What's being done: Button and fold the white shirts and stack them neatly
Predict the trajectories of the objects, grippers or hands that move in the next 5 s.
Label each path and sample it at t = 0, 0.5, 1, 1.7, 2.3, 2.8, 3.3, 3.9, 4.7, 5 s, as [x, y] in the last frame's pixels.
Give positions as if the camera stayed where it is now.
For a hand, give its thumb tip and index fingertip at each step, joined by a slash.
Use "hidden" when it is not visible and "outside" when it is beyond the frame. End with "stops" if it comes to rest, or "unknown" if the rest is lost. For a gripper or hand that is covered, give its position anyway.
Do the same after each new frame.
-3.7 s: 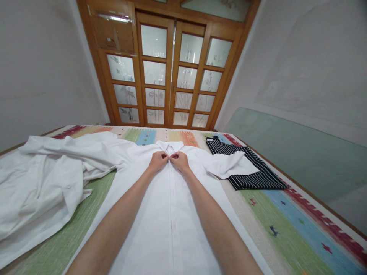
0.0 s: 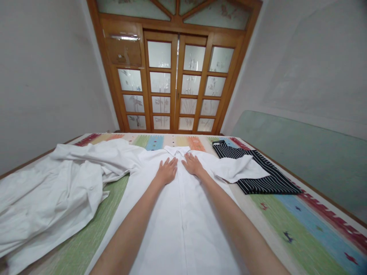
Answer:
left hand: [175, 168]/[178, 160] [176, 168]/[179, 162] [176, 168]/[178, 162] [176, 166]/[171, 159] [169, 158]/[166, 154] [169, 158]/[167, 152] [170, 156]/[167, 153] [169, 155]/[166, 151] [168, 155]/[168, 151] [168, 156]/[168, 157]

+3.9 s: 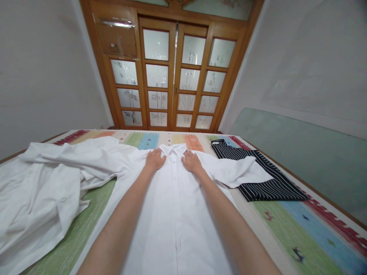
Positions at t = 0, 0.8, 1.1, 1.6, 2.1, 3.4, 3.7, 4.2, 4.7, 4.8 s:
white short-sleeved button-up shirt: [176, 205] [176, 207] [176, 206] [175, 207] [175, 207] [174, 213] [174, 212] [175, 211] stops
left hand: [164, 156]/[161, 151] [162, 156]/[162, 150] [162, 157]/[162, 157] [159, 158]/[153, 152] [153, 167]/[152, 160] [146, 236]/[153, 205] [117, 263]/[137, 234] [168, 185]/[170, 182] [172, 180]/[175, 180] [173, 179]/[175, 180]

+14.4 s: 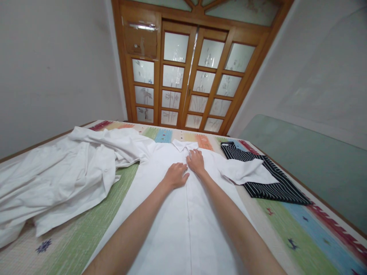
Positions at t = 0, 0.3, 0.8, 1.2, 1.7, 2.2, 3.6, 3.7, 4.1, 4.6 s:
left hand: [188, 175]/[188, 171] [188, 175]/[188, 171] [187, 174]/[189, 172] [185, 171]/[188, 169] [182, 169]/[183, 166] [180, 179]/[184, 172] [187, 190]/[188, 194] stops
right hand: [189, 156]/[189, 151] [188, 157]/[187, 156] [187, 158]/[183, 154] [189, 163]/[185, 157] [188, 192]/[185, 178] [184, 191]/[187, 184] [193, 190]/[191, 191] stops

